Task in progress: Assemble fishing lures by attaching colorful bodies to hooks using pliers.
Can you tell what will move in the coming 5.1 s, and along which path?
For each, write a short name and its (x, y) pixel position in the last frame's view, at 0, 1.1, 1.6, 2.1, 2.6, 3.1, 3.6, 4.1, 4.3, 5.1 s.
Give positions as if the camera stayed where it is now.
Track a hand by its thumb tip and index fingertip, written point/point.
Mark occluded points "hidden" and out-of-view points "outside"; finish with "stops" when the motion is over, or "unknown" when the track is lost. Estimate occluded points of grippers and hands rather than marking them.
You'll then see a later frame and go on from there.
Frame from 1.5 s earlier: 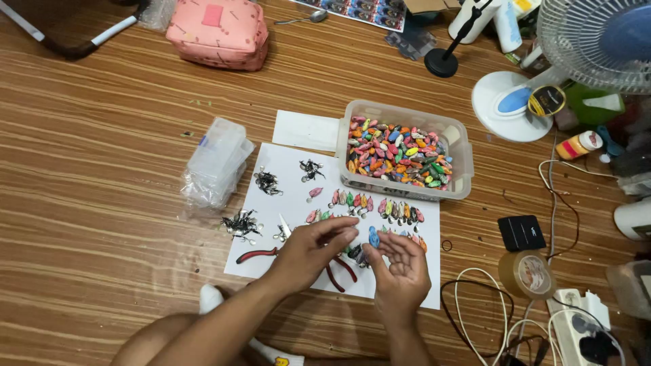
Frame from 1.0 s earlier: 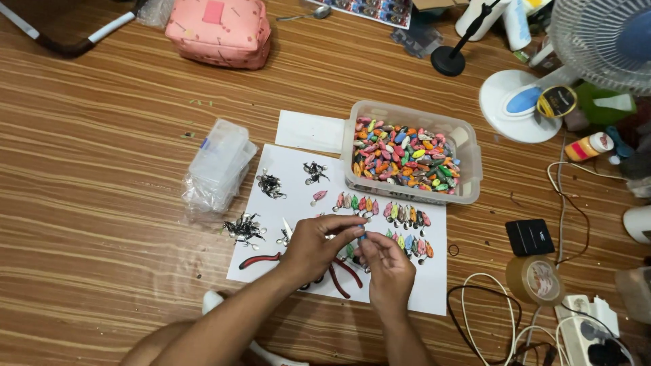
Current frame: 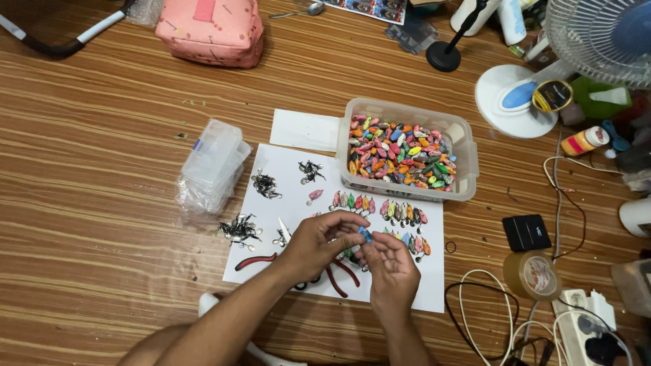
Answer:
right hand: (367, 250)/(373, 235) (363, 250)/(369, 241) (365, 248)/(365, 240) (361, 251)/(373, 235) (361, 249)/(367, 246) (371, 243)/(372, 235) (369, 245)/(367, 237) (369, 243)/(370, 237) (374, 242)/(370, 238) (379, 239)/(371, 234)

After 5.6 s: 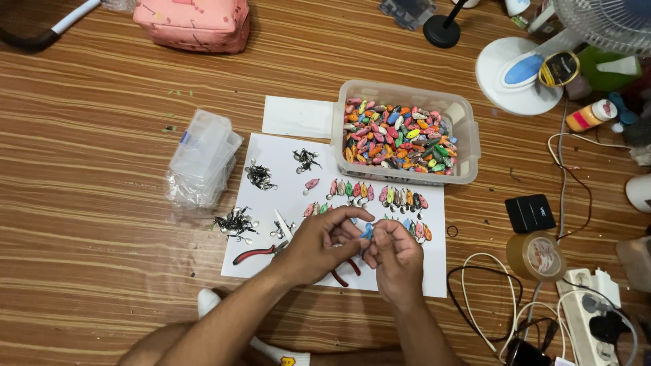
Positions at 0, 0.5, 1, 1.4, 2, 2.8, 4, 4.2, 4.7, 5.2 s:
left hand: (359, 247)/(371, 219) (358, 234)/(366, 218) (359, 235)/(361, 227) (355, 228)/(362, 217) (357, 237)/(364, 226) (351, 219)/(366, 213) (358, 245)/(370, 215) (356, 240)/(367, 207) stops
right hand: (379, 233)/(373, 229) (373, 239)/(372, 226) (368, 242)/(375, 235) (371, 236)/(370, 227) (371, 238)/(359, 229) (358, 241)/(365, 226) (381, 230)/(373, 223) (388, 227)/(376, 220) (372, 234)/(367, 226) (366, 241)/(365, 238)

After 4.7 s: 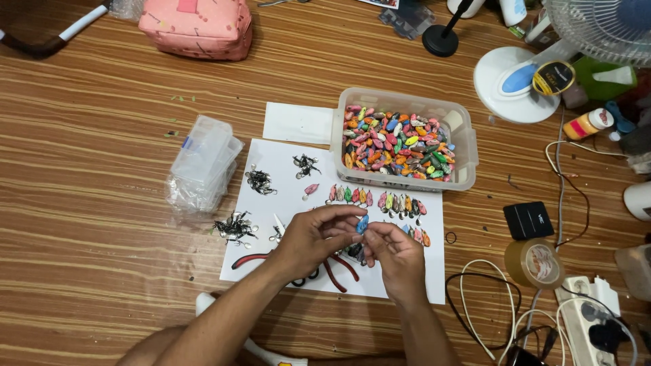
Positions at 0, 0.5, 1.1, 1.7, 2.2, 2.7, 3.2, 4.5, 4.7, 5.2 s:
left hand: (354, 241)/(363, 214) (354, 239)/(361, 217) (353, 238)/(360, 222) (350, 235)/(354, 221) (354, 239)/(359, 223) (352, 239)/(358, 227) (349, 232)/(357, 218) (354, 243)/(364, 217) (360, 251)/(371, 224) (352, 238)/(363, 221)
right hand: (370, 237)/(366, 229) (364, 244)/(364, 241) (366, 248)/(369, 231) (363, 242)/(365, 237) (364, 242)/(367, 233) (363, 243)/(365, 234) (356, 245)/(369, 238) (373, 237)/(370, 238) (377, 238)/(375, 239) (372, 238)/(369, 238)

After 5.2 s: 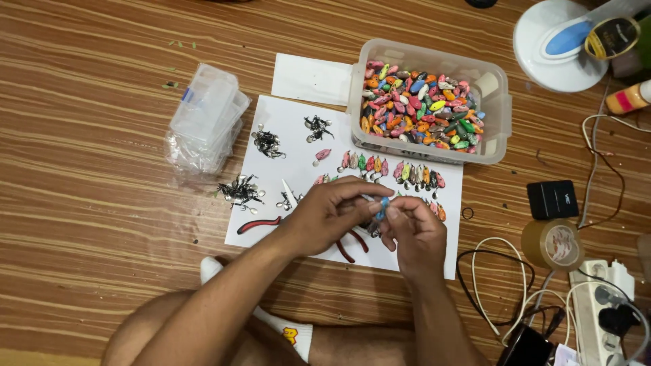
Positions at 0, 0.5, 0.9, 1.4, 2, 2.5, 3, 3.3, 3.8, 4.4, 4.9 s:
left hand: (374, 212)/(387, 194) (372, 210)/(376, 192) (371, 211)/(375, 194) (371, 207)/(379, 189) (357, 182)/(380, 188) (371, 211)/(379, 190) (368, 205)/(375, 185) (370, 204)/(379, 188) (372, 206)/(376, 188) (373, 211)/(376, 192) (374, 213)/(378, 199)
right hand: (393, 212)/(388, 211) (386, 212)/(389, 206) (380, 221)/(383, 219) (375, 215)/(392, 203) (373, 214)/(390, 205) (369, 215)/(384, 209) (382, 214)/(377, 212) (388, 213)/(384, 215) (389, 209)/(385, 207) (387, 215)/(387, 208) (392, 216)/(387, 211)

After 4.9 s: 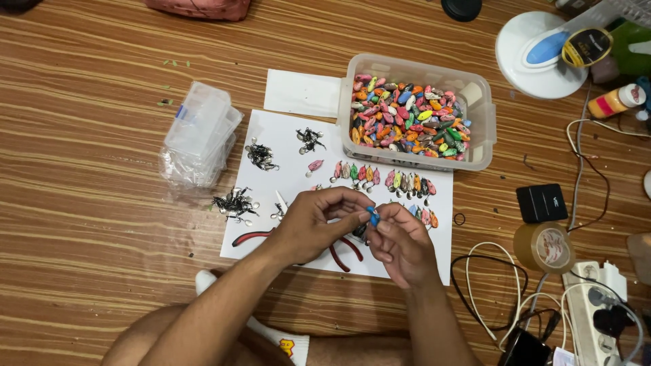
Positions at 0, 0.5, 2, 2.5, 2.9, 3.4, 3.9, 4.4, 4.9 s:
left hand: (365, 221)/(369, 207) (366, 218)/(369, 199) (368, 226)/(374, 209) (361, 219)/(374, 200) (357, 206)/(374, 202) (363, 225)/(370, 204) (370, 237)/(372, 220) (367, 229)/(375, 209) (362, 219)/(374, 197)
right hand: (384, 224)/(379, 219) (383, 222)/(383, 218) (385, 232)/(387, 224) (365, 235)/(381, 222) (367, 232)/(381, 221) (371, 235)/(380, 222) (386, 233)/(380, 228) (380, 230)/(384, 214) (372, 228)/(382, 218)

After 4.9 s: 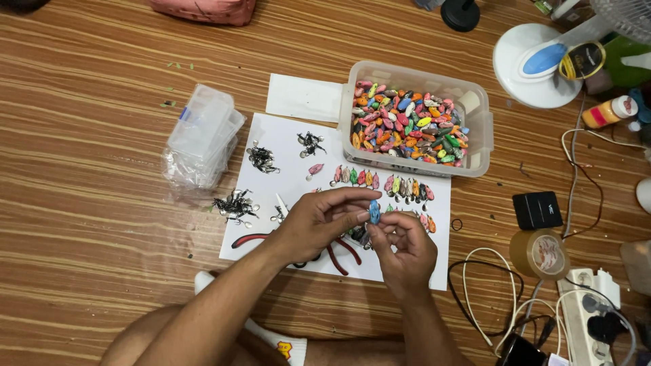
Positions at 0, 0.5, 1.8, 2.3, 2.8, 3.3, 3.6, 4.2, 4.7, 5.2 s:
left hand: (363, 218)/(375, 196) (356, 208)/(375, 195) (361, 220)/(370, 196) (368, 228)/(372, 198) (371, 229)/(374, 200) (371, 226)/(373, 190) (371, 231)/(373, 198) (373, 232)/(377, 202) (376, 238)/(384, 210) (370, 232)/(373, 202)
right hand: (373, 227)/(382, 218) (371, 225)/(380, 221) (389, 218)/(386, 204) (389, 218)/(387, 203) (391, 215)/(389, 198) (391, 213)/(385, 198) (386, 215)/(380, 208) (383, 217)/(376, 219) (388, 220)/(379, 219) (377, 220)/(374, 217)

